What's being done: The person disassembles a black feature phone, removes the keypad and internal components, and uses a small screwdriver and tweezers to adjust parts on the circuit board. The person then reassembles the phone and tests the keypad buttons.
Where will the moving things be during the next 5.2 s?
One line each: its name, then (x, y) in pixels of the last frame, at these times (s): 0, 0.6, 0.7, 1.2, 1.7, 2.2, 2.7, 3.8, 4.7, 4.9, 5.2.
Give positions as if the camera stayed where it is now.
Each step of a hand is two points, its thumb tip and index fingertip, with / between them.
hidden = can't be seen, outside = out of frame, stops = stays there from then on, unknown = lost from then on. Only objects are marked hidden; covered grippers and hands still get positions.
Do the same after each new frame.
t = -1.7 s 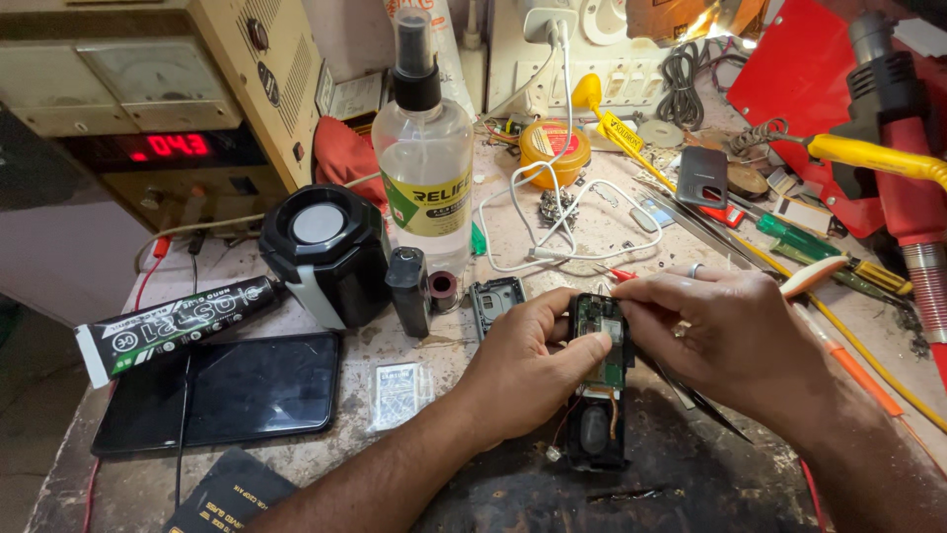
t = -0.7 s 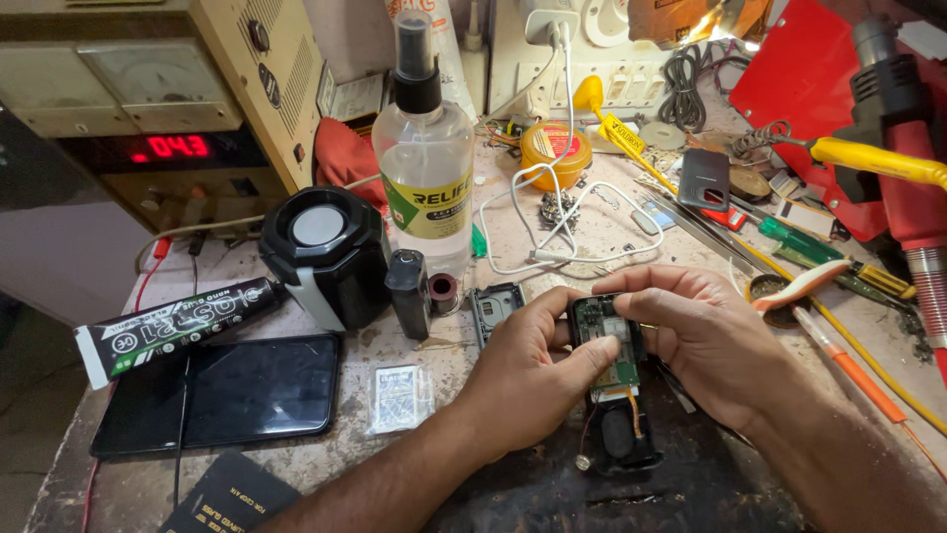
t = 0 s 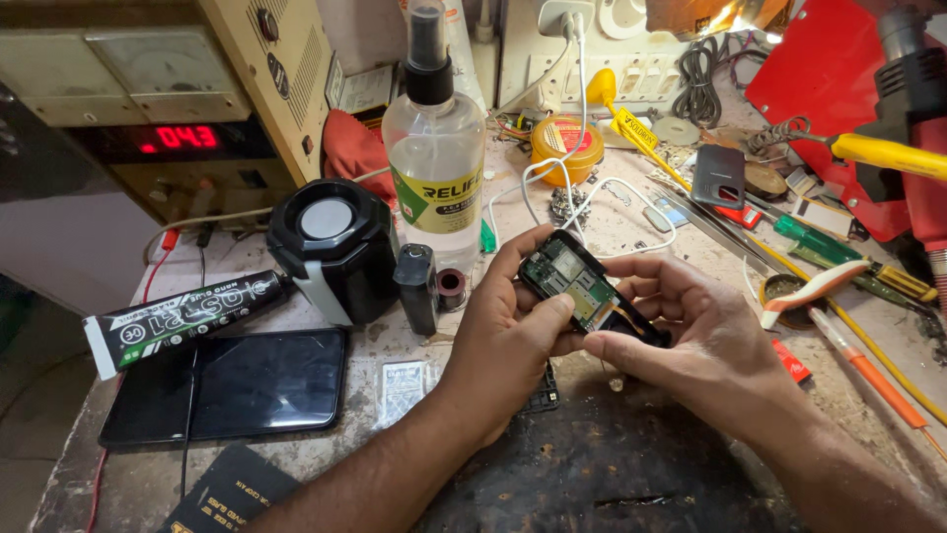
black feature phone: (595, 299) (601, 310) (605, 313) (608, 313) (589, 288) (616, 325) (577, 293) (573, 287) (579, 287) stops
left hand: (566, 299)/(555, 233) (565, 287)/(580, 257) (573, 291)/(593, 264) (578, 296)/(585, 263) (564, 277)/(552, 241) (609, 339)/(605, 284) (585, 310)/(560, 268) (595, 306)/(588, 275) (598, 308)/(595, 281) (598, 309)/(593, 279) (600, 312)/(596, 287)
right hand: (593, 345)/(597, 276) (612, 319)/(605, 274) (601, 337)/(600, 274) (599, 336)/(599, 271) (605, 376)/(618, 249) (671, 280)/(667, 230) (626, 317)/(608, 297) (616, 296)/(592, 293) (625, 296)/(608, 287) stops

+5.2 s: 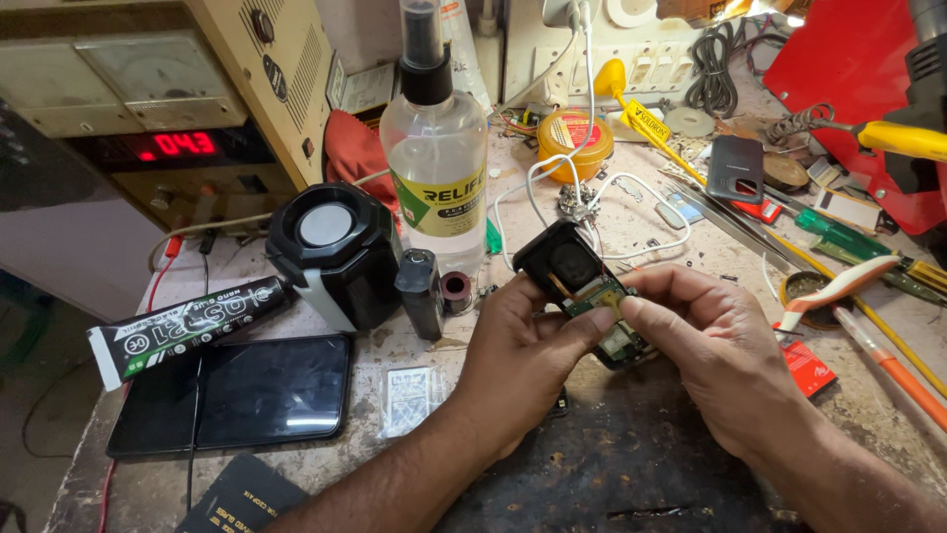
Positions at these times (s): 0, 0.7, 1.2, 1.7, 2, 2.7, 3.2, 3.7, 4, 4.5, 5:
black feature phone: (584, 296) (619, 334) (621, 345) (618, 351) (610, 356) (594, 311) (592, 312) (577, 305) stops
black metal tweezers: (717, 387) (717, 387) (717, 387) (717, 387) (717, 387) (717, 387) (717, 387) (694, 359) (732, 339) (866, 270) (814, 341)
left hand: (607, 316)/(602, 291) (626, 349)/(623, 287) (602, 329)/(637, 300) (623, 347)/(618, 278) (631, 350)/(618, 279) (608, 316)/(580, 252) (611, 319)/(597, 284) (602, 309)/(581, 284) (604, 309)/(583, 285) (604, 307)/(594, 276) (603, 308)/(595, 275)
right hand: (630, 304)/(612, 293) (681, 262)/(670, 240) (662, 294)/(657, 251) (671, 319)/(648, 254) (667, 324)/(643, 260) (635, 334)/(620, 278) (703, 286)/(696, 266) (698, 393)/(718, 381) (725, 324)/(736, 319) (725, 272)/(760, 252) (664, 314)/(694, 284)

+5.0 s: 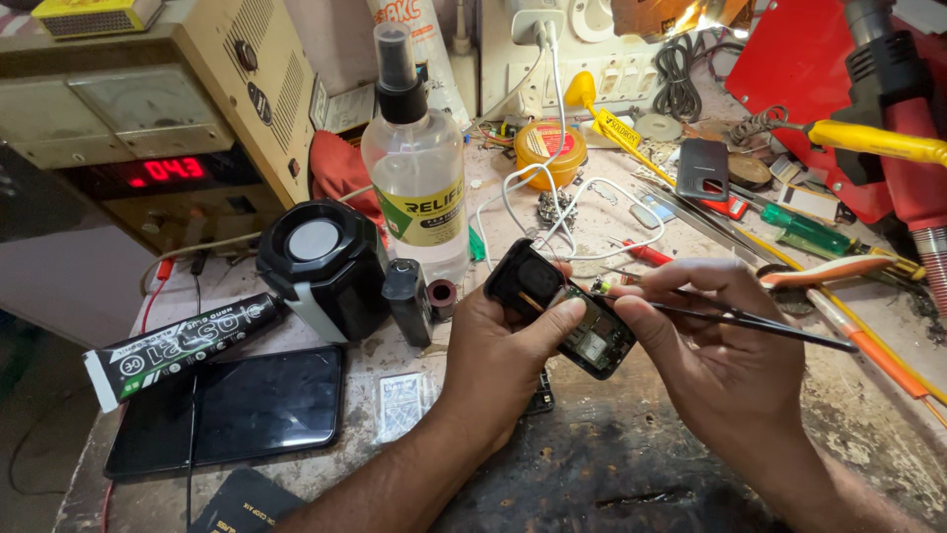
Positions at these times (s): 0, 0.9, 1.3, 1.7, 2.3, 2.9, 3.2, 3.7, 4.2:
black feature phone: (561, 308) (548, 303) (553, 303) (565, 313) (564, 316) (554, 295) (549, 296) (528, 283) (527, 284)
black metal tweezers: (735, 317) (647, 396) (699, 320) (693, 311) (693, 318) (705, 315) (710, 320) (738, 289) (737, 287)
left hand: (578, 307)/(570, 277) (576, 305)/(572, 283) (575, 302)/(569, 272) (582, 305)/(574, 277) (590, 314)/(581, 282) (590, 311)/(587, 277) (591, 314)/(594, 279) (573, 298)/(569, 274) (577, 303)/(571, 269)
right hand: (633, 309)/(659, 280) (605, 353)/(605, 333) (623, 318)/(627, 296) (617, 320)/(631, 295) (617, 328)/(633, 309) (640, 319)/(643, 301) (643, 323)/(650, 306) (690, 277)/(687, 244) (671, 315)/(703, 265)

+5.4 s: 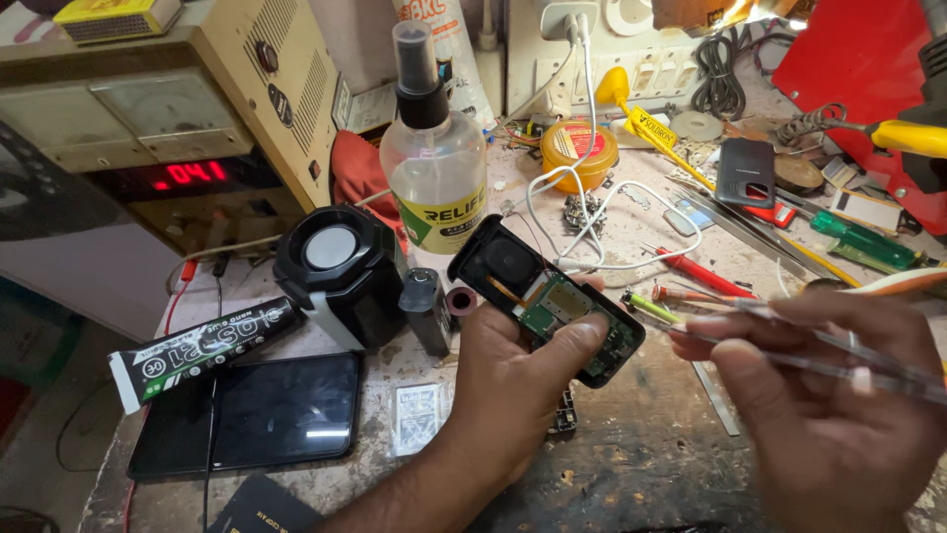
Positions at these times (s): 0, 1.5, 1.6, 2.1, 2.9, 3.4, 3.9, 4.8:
black feature phone: (546, 301) (647, 293) (660, 285) (642, 350) (639, 346) (647, 339) (641, 321) (631, 280)
black metal tweezers: (806, 352) (790, 275) (781, 277) (721, 319) (684, 405) (827, 303) (791, 309) (661, 400)
left hand: (598, 324)/(598, 291) (638, 359)/(631, 300) (639, 347)/(640, 302) (613, 346)/(623, 324) (609, 355)/(626, 332) (608, 341)/(622, 315) (593, 326)/(614, 299) (593, 339)/(600, 312)
right hand: (737, 346)/(793, 303) (678, 327)/(720, 316) (673, 328)/(715, 321) (786, 331)/(765, 311) (649, 400)/(662, 370) (907, 303)/(854, 304) (884, 288)/(825, 322) (650, 330)/(623, 325)

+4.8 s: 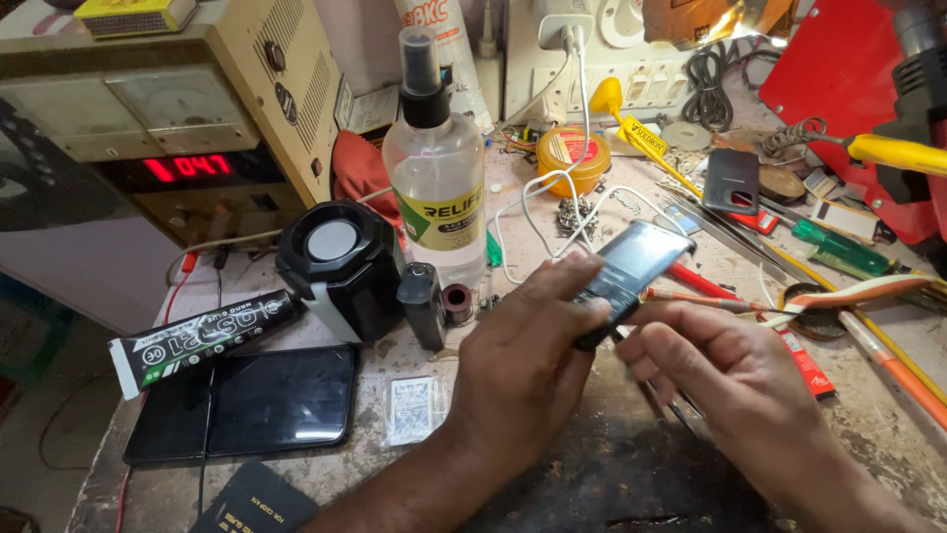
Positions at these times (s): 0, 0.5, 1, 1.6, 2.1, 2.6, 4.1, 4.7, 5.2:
black feature phone: (624, 278) (657, 271) (639, 287) (636, 286) (642, 288) (635, 278) (636, 269) stops
black metal tweezers: (651, 391) (676, 400) stops
left hand: (588, 332)/(595, 305) (620, 359)/(610, 268) (607, 341)/(611, 290) (604, 341)/(608, 288) (618, 344)/(620, 289) (607, 342)/(612, 282) (608, 347)/(609, 276) (609, 348)/(608, 272) (605, 355)/(602, 268)
right hand: (642, 327)/(616, 323) (693, 313)/(661, 293) (669, 335)/(634, 298) (656, 353)/(632, 302) (656, 341)/(637, 299) (676, 324)/(646, 274) (656, 355)/(643, 275) (677, 338)/(649, 275) (660, 353)/(644, 272)

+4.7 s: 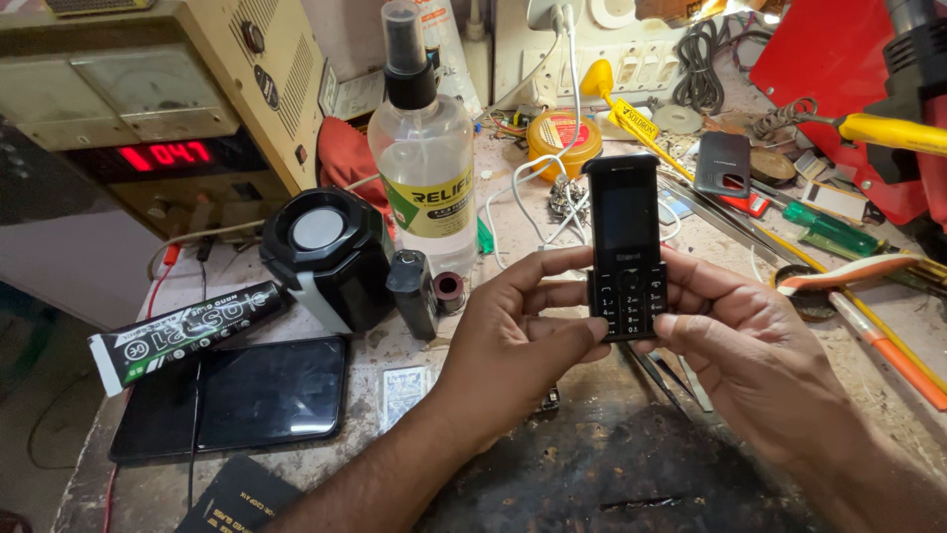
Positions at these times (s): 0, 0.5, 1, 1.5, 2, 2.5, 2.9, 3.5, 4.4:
black feature phone: (626, 249) (621, 247) (626, 246) (622, 249) (622, 250) (629, 254) (623, 245) (632, 253) (630, 271)
left hand: (598, 332)/(597, 256) (594, 340)/(590, 253) (600, 341)/(600, 248) (595, 342)/(595, 253) (593, 342)/(591, 254) (600, 321)/(602, 256) (590, 307)/(593, 252) (595, 314)/(605, 259) (600, 312)/(607, 291)
right hand: (666, 321)/(637, 259) (649, 337)/(633, 256) (641, 340)/(628, 258) (635, 343)/(624, 260) (638, 341)/(624, 260) (641, 341)/(624, 262) (663, 331)/(632, 260) (682, 302)/(640, 267) (671, 301)/(634, 284)

